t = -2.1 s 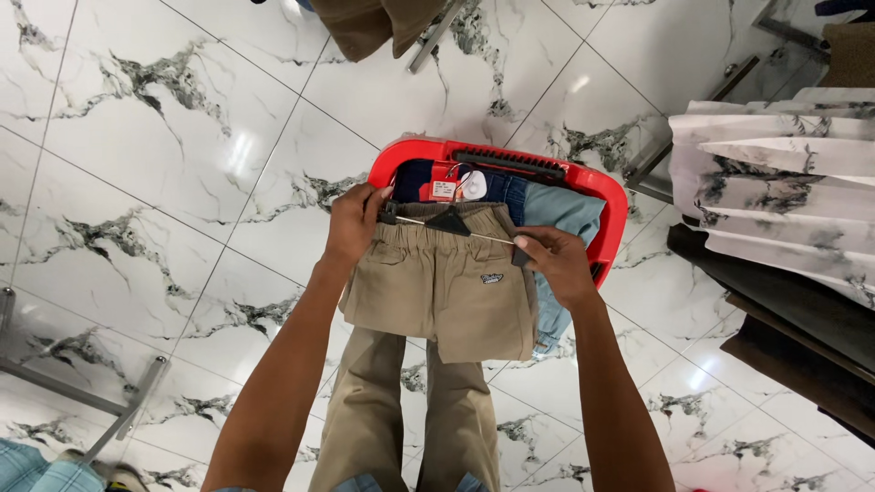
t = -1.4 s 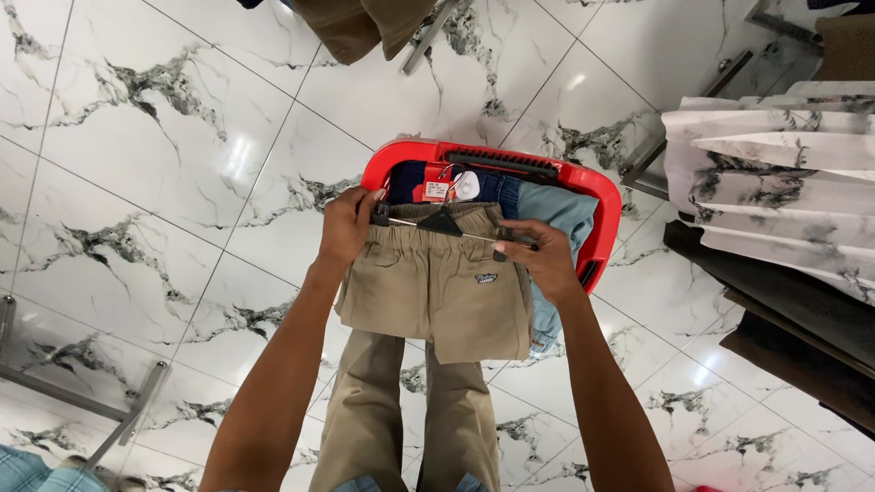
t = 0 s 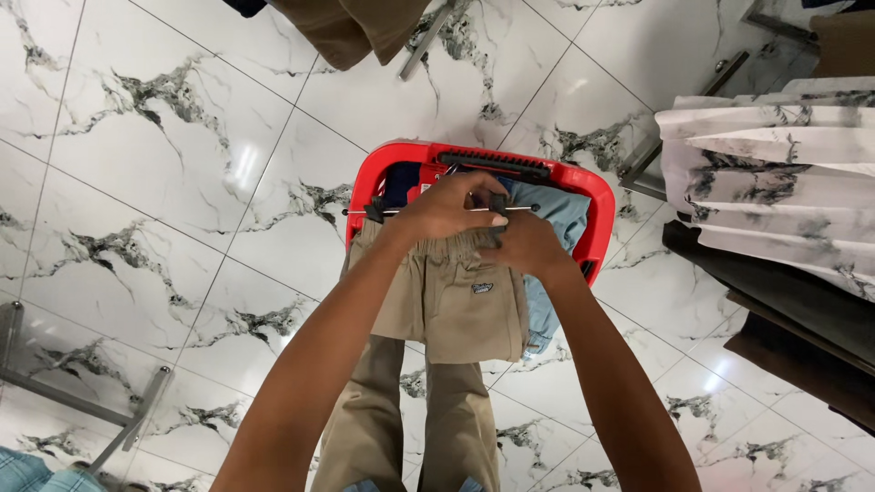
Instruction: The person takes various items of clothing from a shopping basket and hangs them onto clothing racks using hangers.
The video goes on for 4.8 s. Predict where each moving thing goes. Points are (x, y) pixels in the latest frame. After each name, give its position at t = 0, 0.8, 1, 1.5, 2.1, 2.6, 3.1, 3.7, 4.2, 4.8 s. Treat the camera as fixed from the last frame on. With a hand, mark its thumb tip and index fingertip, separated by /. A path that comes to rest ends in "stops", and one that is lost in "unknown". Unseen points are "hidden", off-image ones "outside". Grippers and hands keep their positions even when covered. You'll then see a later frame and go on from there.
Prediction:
khaki children's pants: (437, 291) (451, 293) (452, 292) (455, 295) (452, 295) (449, 294) (447, 295) (453, 294) (454, 302) (451, 302)
black clip hanger: (437, 210) (447, 208) (455, 210) (452, 221) (449, 228) (448, 231) (445, 233) (452, 229) (447, 238) (457, 235)
left hand: (499, 219)/(501, 189) (511, 181)/(524, 165) (522, 188)/(528, 179) (525, 206)/(525, 193) (521, 228)/(528, 211) (516, 241)/(518, 220) (519, 243)/(523, 221) (503, 242)/(512, 221) (495, 248)/(508, 225) (491, 256)/(483, 216)
right hand: (475, 248)/(494, 207) (507, 262)/(502, 247) (509, 258)/(497, 246) (518, 258)/(503, 248) (527, 255)/(513, 243) (525, 263)/(509, 254) (514, 265)/(511, 252) (501, 266)/(501, 245) (500, 271)/(500, 276) (527, 272)/(523, 230)

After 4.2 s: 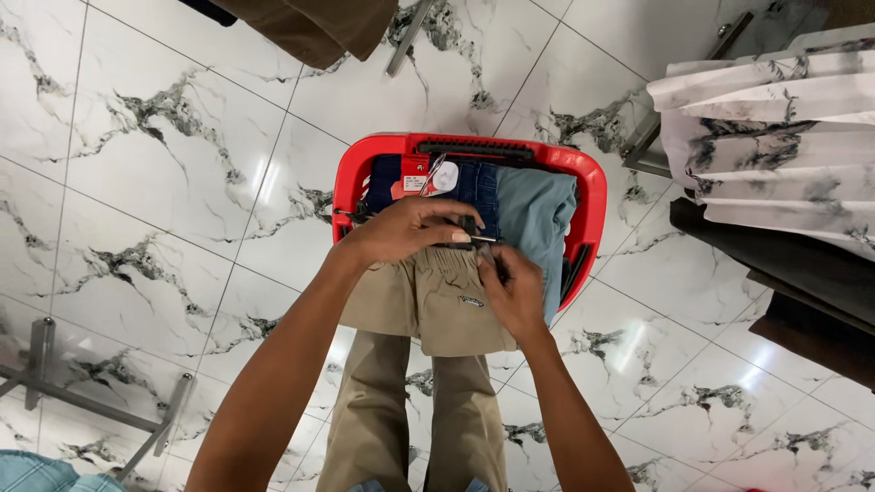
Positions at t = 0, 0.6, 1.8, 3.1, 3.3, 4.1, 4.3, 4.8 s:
khaki children's pants: (429, 291) (426, 292) outside (431, 260) (433, 256) stops
black clip hanger: (417, 225) (428, 222) (322, 479) (526, 251) stops
left hand: (466, 232)/(482, 208) (466, 242)/(452, 201) outside (482, 204)/(490, 180) (484, 208)/(492, 177) (492, 206)/(493, 190) (493, 204)/(494, 189) (495, 199)/(495, 188)
right hand: (482, 258)/(483, 263) (509, 257)/(503, 214) outside/(315, 463) (556, 193)/(550, 176) (526, 178)/(522, 172) (530, 185)/(524, 180) (534, 191)/(528, 186) (534, 191)/(531, 184)

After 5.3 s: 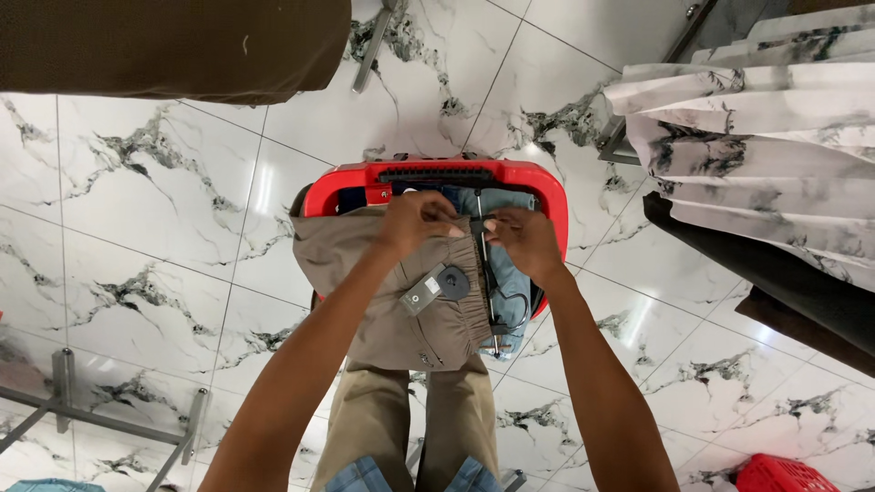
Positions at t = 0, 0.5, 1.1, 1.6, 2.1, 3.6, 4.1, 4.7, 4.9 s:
khaki children's pants: (399, 287) (403, 285) (400, 286) (403, 288) (401, 288) (400, 291) (394, 295) (388, 305) (376, 309)
black clip hanger: (489, 277) (491, 276) (493, 277) (492, 282) (493, 284) (487, 288) (482, 299) (471, 299) (450, 288)
left hand: (463, 236)/(459, 215) (467, 233)/(456, 222) (468, 207)/(464, 201) (464, 217)/(472, 217) (468, 220)/(471, 220) (469, 216)/(472, 220) (453, 270)/(455, 254) (445, 280)/(447, 253) (406, 272)/(408, 248)
right hand: (494, 220)/(490, 214) (493, 220)/(492, 215) (494, 228)/(493, 219) (495, 234)/(493, 224) (496, 236)/(495, 224) (481, 241)/(488, 228) (482, 268)/(484, 245) (516, 295)/(507, 272) (467, 347)/(483, 296)

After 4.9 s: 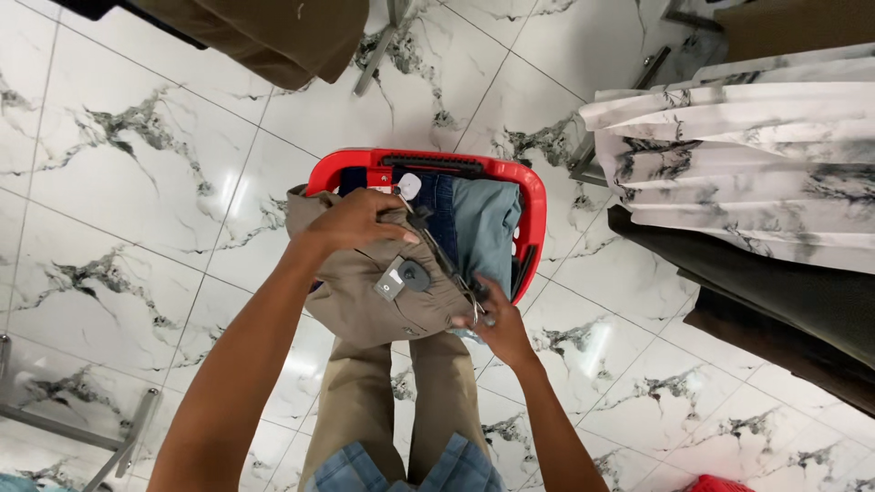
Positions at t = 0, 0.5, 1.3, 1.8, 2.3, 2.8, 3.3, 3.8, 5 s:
khaki children's pants: (376, 276) (254, 344) outside outside outside outside hidden hidden hidden
black clip hanger: (444, 262) (284, 318) outside outside outside hidden hidden hidden hidden
left hand: (410, 238)/(410, 220) (224, 320)/(223, 283) outside outside outside unknown
right hand: (458, 316)/(473, 273) (350, 354)/(359, 315) unknown

